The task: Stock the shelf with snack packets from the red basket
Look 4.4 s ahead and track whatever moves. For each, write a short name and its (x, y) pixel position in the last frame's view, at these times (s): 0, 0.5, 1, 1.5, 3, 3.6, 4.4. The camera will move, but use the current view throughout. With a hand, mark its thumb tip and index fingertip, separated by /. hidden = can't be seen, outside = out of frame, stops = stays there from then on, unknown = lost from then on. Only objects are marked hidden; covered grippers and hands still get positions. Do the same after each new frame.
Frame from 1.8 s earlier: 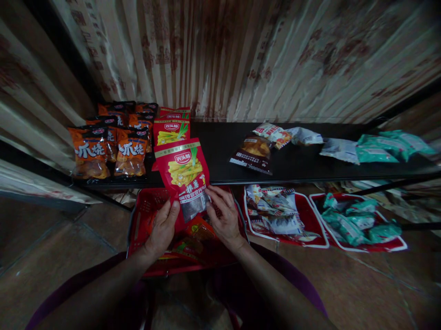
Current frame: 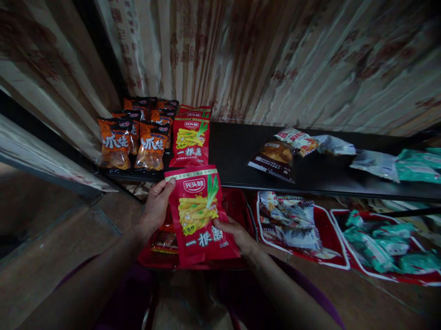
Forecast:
red snack packet with yellow sticks and green onion picture: (199, 214) (193, 215) (195, 209) (196, 204) (220, 196) (230, 192) (215, 169)
left hand: (176, 180)/(180, 179) (170, 180)/(174, 181) (176, 190)/(182, 186) (182, 196)/(187, 194) (206, 220)/(209, 211) (215, 221)/(214, 211) (200, 203)/(201, 198)
right hand: (214, 222)/(204, 218) (208, 224)/(199, 219) (208, 218)/(201, 214) (209, 213)/(199, 209) (243, 189)/(237, 186) (254, 186)/(250, 184) (236, 188)/(234, 178)

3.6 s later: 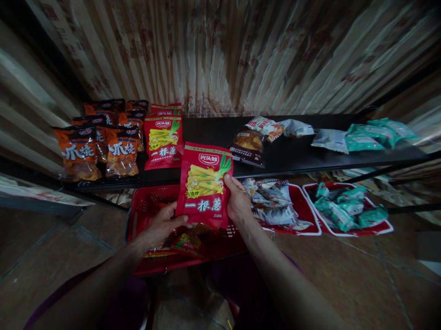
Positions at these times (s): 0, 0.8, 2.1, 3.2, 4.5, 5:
red snack packet with yellow sticks and green onion picture: (205, 185) (186, 165) (191, 149) (158, 142) (160, 141) (162, 143)
left hand: (191, 216)/(192, 207) (174, 201)/(176, 196) (175, 178)/(181, 179) (151, 175)/(143, 164) (156, 183)/(159, 165) (159, 182)/(161, 163)
right hand: (225, 176)/(223, 175) (207, 181)/(206, 172) (208, 178)/(208, 173) (172, 159)/(173, 158) (175, 164)/(177, 162) (179, 165)/(179, 161)

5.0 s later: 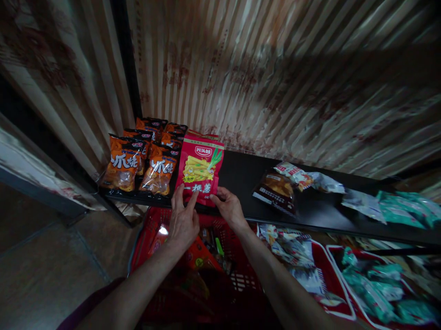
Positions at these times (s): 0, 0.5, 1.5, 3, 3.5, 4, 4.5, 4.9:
left hand: (191, 211)/(198, 191) (193, 205)/(197, 189) (200, 200)/(198, 185) (198, 194)/(199, 179) (200, 196)/(202, 180) (197, 196)/(199, 179) (196, 200)/(200, 182) (190, 219)/(201, 217)
right hand: (211, 196)/(210, 191) (223, 179)/(220, 175) (216, 155)/(218, 155) unknown

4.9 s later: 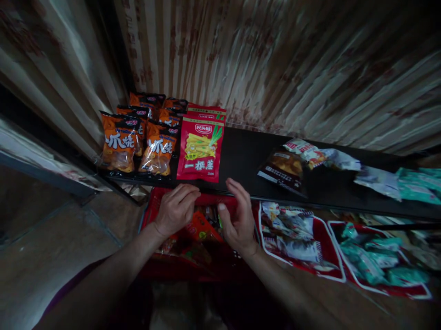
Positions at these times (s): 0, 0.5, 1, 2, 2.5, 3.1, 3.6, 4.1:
red snack packet with yellow sticks and green onion picture: (196, 256) (196, 256) (200, 243) (211, 227) (218, 225) (216, 224) (216, 220) (212, 213)
left hand: (191, 198)/(203, 196) (181, 257)/(191, 240) (194, 234)/(195, 238) (196, 220)/(197, 207) (204, 215)/(204, 218) (200, 211)/(202, 210) (200, 215)/(200, 222) (193, 208)/(192, 218)
right hand: (223, 205)/(227, 185) (216, 226)/(209, 222) (222, 223)/(216, 219) (230, 225)/(223, 223) (236, 227)/(227, 220) (236, 222)/(225, 217) (235, 218)/(225, 213) (232, 222)/(222, 215)

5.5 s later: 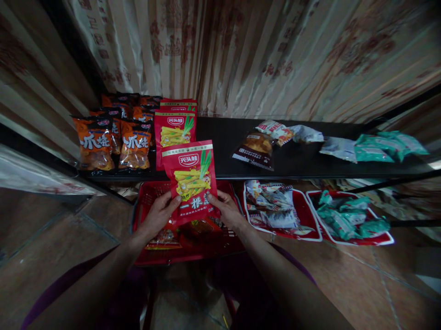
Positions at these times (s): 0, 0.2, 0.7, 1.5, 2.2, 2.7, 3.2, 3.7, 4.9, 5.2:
red snack packet with yellow sticks and green onion picture: (191, 182) (193, 181) (196, 174) (204, 168) (202, 167) (188, 186) (202, 173) (187, 188) stops
left hand: (184, 197)/(187, 193) (184, 194)/(186, 194) (181, 188)/(184, 187) (193, 198)/(195, 191) (193, 198)/(197, 203) (170, 170)/(169, 171) (166, 176)/(168, 178) (174, 201)/(187, 175) (166, 176)/(180, 168) (162, 173)/(173, 166)
right hand: (208, 197)/(204, 192) (210, 196)/(206, 191) (209, 201)/(206, 190) (215, 202)/(213, 184) (210, 199)/(211, 194) (210, 218)/(210, 213) (223, 207)/(222, 199) (228, 216)/(215, 206) (214, 214)/(215, 210) (213, 213)/(213, 213)

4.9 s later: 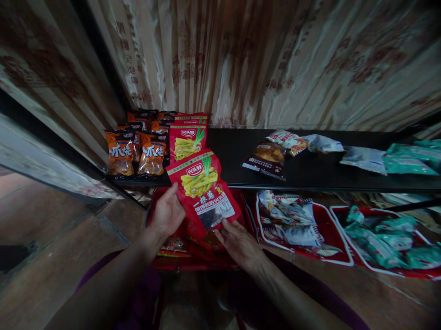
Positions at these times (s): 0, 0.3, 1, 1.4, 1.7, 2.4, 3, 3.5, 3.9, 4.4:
red snack packet with yellow sticks and green onion picture: (203, 193) (201, 193) (198, 192) (202, 197) (215, 211) (221, 216) (213, 207) (212, 206) (203, 196) (205, 189)
left hand: (179, 181)/(191, 174) (175, 178)/(185, 173) (187, 195)/(190, 183) (191, 198)/(194, 191) (207, 211)/(208, 206) (210, 214)/(211, 210) (201, 202)/(203, 199) (197, 199)/(202, 197) (187, 188)/(193, 184) (202, 211)/(204, 197)
right hand: (223, 220)/(224, 217) (222, 219)/(223, 220) (218, 219)/(217, 217) (237, 203)/(228, 199) (240, 195)/(235, 189) (241, 193)/(237, 188) (233, 201)/(230, 197) (232, 199)/(229, 195) (228, 209)/(223, 199) (231, 202)/(228, 194)

